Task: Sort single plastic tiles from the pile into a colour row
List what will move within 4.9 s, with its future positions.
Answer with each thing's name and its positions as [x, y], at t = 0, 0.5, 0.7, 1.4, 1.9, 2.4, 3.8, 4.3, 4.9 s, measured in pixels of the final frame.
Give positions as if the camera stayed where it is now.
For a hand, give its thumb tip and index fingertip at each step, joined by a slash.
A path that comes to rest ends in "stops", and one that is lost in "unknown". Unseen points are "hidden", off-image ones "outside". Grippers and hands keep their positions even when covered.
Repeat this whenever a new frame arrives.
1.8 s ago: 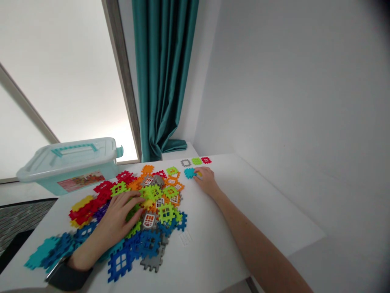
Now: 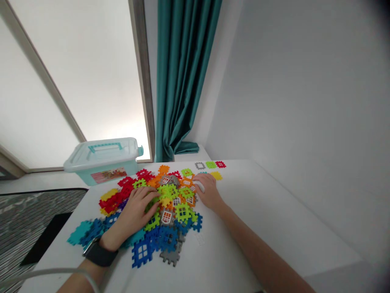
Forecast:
solid orange tile: [154, 182] [154, 182] [154, 182] [154, 182] [154, 181] [153, 186] [161, 189] stops
left hand: [157, 203]/[160, 198] [144, 193]/[147, 191] [140, 190]/[143, 188] [154, 192]/[156, 177] [153, 189]/[157, 176] [150, 195]/[153, 183] [154, 197]/[155, 184] stops
right hand: [196, 185]/[192, 183] [165, 191]/[160, 188] [167, 197]/[160, 193] [169, 199]/[163, 187] [170, 199]/[164, 184] [169, 199]/[162, 187] [169, 195]/[164, 192] stops

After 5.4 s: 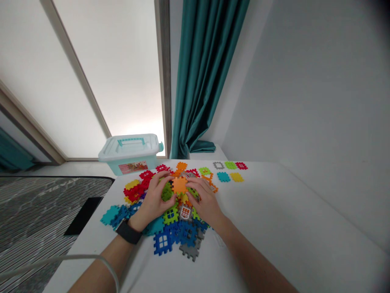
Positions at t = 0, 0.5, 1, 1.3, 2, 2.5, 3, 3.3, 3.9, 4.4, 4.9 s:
solid orange tile: [180, 186] [182, 188] [184, 191] [184, 191] [183, 191] [181, 189] [183, 187] [199, 187] [244, 197] [246, 197] [253, 188]
left hand: [172, 193]/[175, 181] [177, 194]/[177, 187] [178, 190]/[176, 199] [178, 191]/[176, 200] [177, 192]/[178, 193] [175, 196]/[175, 184] [177, 196]/[177, 182] [183, 196]/[187, 185] [233, 225]/[234, 211] [232, 225]/[235, 215] [230, 225]/[235, 215]
right hand: [189, 192]/[184, 187] [192, 191]/[186, 188] [191, 187]/[187, 185] [191, 187]/[187, 186] [192, 191]/[187, 191] [186, 197]/[184, 189] [189, 195]/[185, 189] [204, 195]/[202, 190] [247, 204]/[242, 199] [244, 206]/[245, 202] [253, 195]/[251, 189]

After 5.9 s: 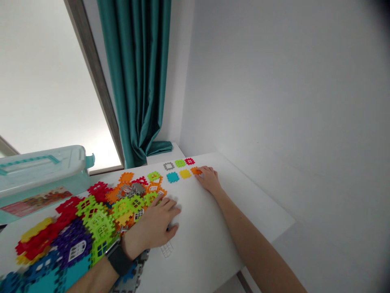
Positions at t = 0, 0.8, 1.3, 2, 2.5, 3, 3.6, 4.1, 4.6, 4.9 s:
lime green window tile: [124, 209] [124, 209] [124, 209] [124, 209] [124, 209] [124, 209] [122, 210] [118, 208] stops
left hand: [175, 227]/[182, 215] [176, 227]/[182, 214] [177, 225]/[182, 213] [129, 212]/[134, 203] [111, 220]/[118, 209] [112, 219]/[117, 209] [113, 220]/[116, 212] [108, 219]/[111, 211] [114, 220]/[112, 200] [112, 219]/[109, 201]
right hand: [196, 175]/[196, 171] [196, 175]/[196, 171] [199, 176]/[196, 171] [152, 196]/[146, 195] [127, 214]/[120, 206] [132, 216]/[124, 201] [129, 217]/[124, 200] [126, 215]/[120, 199] stops

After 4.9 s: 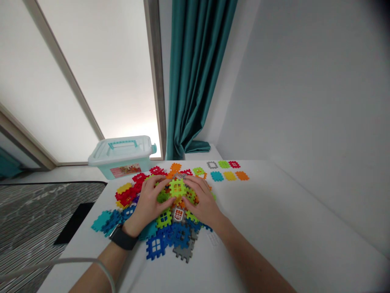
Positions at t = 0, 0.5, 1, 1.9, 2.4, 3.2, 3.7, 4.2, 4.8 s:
lime green window tile: [178, 188] [178, 188] [181, 191] [183, 192] [179, 193] [179, 190] [200, 181] [224, 172] [225, 164]
left hand: [172, 196]/[171, 181] [173, 196]/[172, 183] [173, 192]/[173, 196] [176, 194]/[174, 201] [174, 194]/[175, 199] [176, 198]/[173, 182] [182, 196]/[186, 188] [221, 204]/[225, 196] [224, 205]/[224, 197]
right hand: [185, 196]/[182, 181] [187, 195]/[180, 190] [189, 189]/[185, 188] [191, 187]/[187, 187] [187, 197]/[181, 196] [185, 197]/[180, 188] [204, 186]/[202, 179] [227, 177]/[225, 172] [230, 164]/[228, 160]

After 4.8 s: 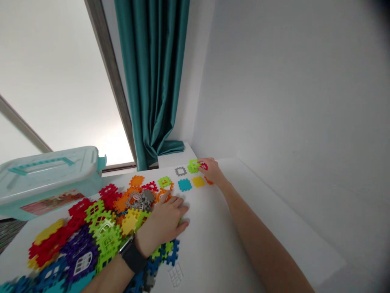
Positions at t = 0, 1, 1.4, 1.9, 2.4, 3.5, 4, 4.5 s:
grey square frame tile: [180, 171] [180, 171] [180, 171] [180, 171] [180, 171] [183, 172] [193, 205] [190, 205]
left hand: [189, 223]/[190, 212] [186, 219]/[190, 211] [187, 219]/[190, 211] [186, 220]/[190, 211] [186, 222]/[190, 211] [187, 221]/[189, 211] [180, 215]/[181, 212] [178, 215]/[183, 209]
right hand: [199, 168]/[197, 164] [197, 171]/[196, 168] [197, 171]/[196, 168] [197, 172]/[196, 169] [191, 170]/[188, 167] [185, 179]/[183, 171] [197, 212]/[190, 202] [196, 212]/[190, 203]

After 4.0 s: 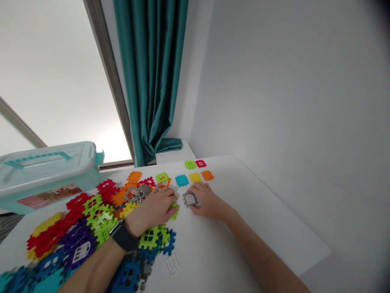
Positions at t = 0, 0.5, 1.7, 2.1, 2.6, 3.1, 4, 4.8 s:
grey square frame tile: [190, 199] [187, 199] [186, 199] [176, 209] stops
lime green window tile: [174, 212] [174, 212] [174, 212] [172, 209] [172, 208] [141, 208] [143, 210] [141, 207]
left hand: [177, 209]/[179, 206] [176, 209]/[180, 203] [174, 202]/[175, 201] [154, 210]/[160, 207] [137, 221]/[144, 217] [131, 210]/[132, 205] [138, 222]/[136, 201] [134, 217]/[133, 199]
right hand: [194, 206]/[187, 197] [193, 206]/[187, 198] [193, 199]/[187, 195] [179, 209]/[174, 205] [171, 219]/[171, 206] [139, 215]/[136, 203] [148, 219]/[146, 206] [152, 214]/[145, 209]

